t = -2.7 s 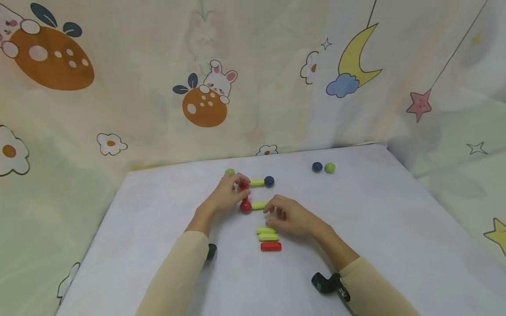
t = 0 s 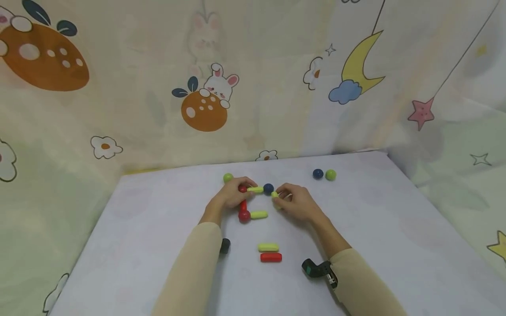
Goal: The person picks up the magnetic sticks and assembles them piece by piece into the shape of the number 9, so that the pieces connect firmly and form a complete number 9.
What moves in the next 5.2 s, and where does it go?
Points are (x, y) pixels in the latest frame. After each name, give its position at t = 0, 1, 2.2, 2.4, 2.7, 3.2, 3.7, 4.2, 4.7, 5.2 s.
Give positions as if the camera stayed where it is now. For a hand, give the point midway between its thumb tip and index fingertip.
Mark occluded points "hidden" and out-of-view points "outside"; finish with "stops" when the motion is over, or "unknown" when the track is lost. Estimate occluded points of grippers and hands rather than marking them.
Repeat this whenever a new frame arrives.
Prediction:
dark blue magnetic ball: (318, 174) (318, 174) (318, 174) (318, 174) (318, 174) (318, 174) (318, 174) (319, 177) (319, 182) (309, 189)
left hand: (256, 191) (256, 192) (251, 198) (252, 201) (254, 204) (256, 213) (258, 221) stops
right hand: (276, 199) (273, 198) (282, 200) (285, 198) (293, 195) (306, 184) (311, 180) (317, 179) (318, 182) (309, 189)

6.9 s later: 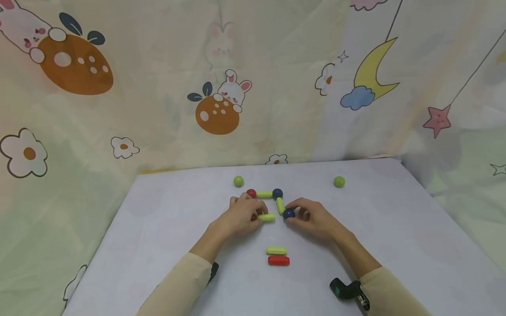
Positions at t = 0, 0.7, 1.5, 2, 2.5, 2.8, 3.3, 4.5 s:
right hand: (289, 217) (285, 220) (283, 221) (286, 206) (282, 207) stops

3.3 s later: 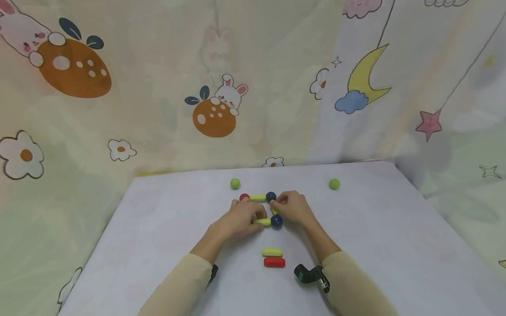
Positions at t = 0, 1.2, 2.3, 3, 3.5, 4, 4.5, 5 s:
yellow-green magnetic stick: (272, 252) (272, 252) (272, 252) (272, 252) (272, 252) (274, 251) (275, 245) (279, 236)
left hand: (265, 227) (254, 218) stops
right hand: (275, 206) (275, 207) (286, 212) (276, 235) (270, 251) (271, 252) (272, 249) (279, 240)

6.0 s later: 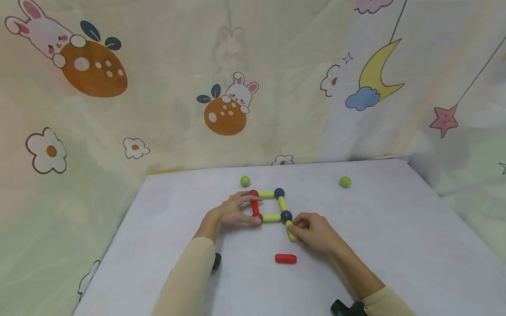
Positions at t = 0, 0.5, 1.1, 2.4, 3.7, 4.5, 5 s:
green magnetic ball: (345, 182) (345, 182) (345, 182) (344, 182) (333, 196) (322, 207) (315, 217)
right hand: (292, 230) (295, 224) (315, 203) (340, 186) (334, 196) (323, 210) (315, 220)

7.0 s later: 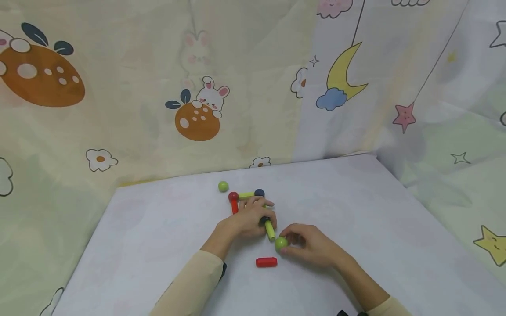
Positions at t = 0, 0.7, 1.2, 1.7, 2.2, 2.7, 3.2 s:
left hand: (271, 231) (272, 231) (271, 232) (270, 228) (255, 227) (250, 242) (260, 260)
right hand: (282, 247) (278, 250) (277, 248) (276, 247) (271, 242) (267, 239) (268, 237)

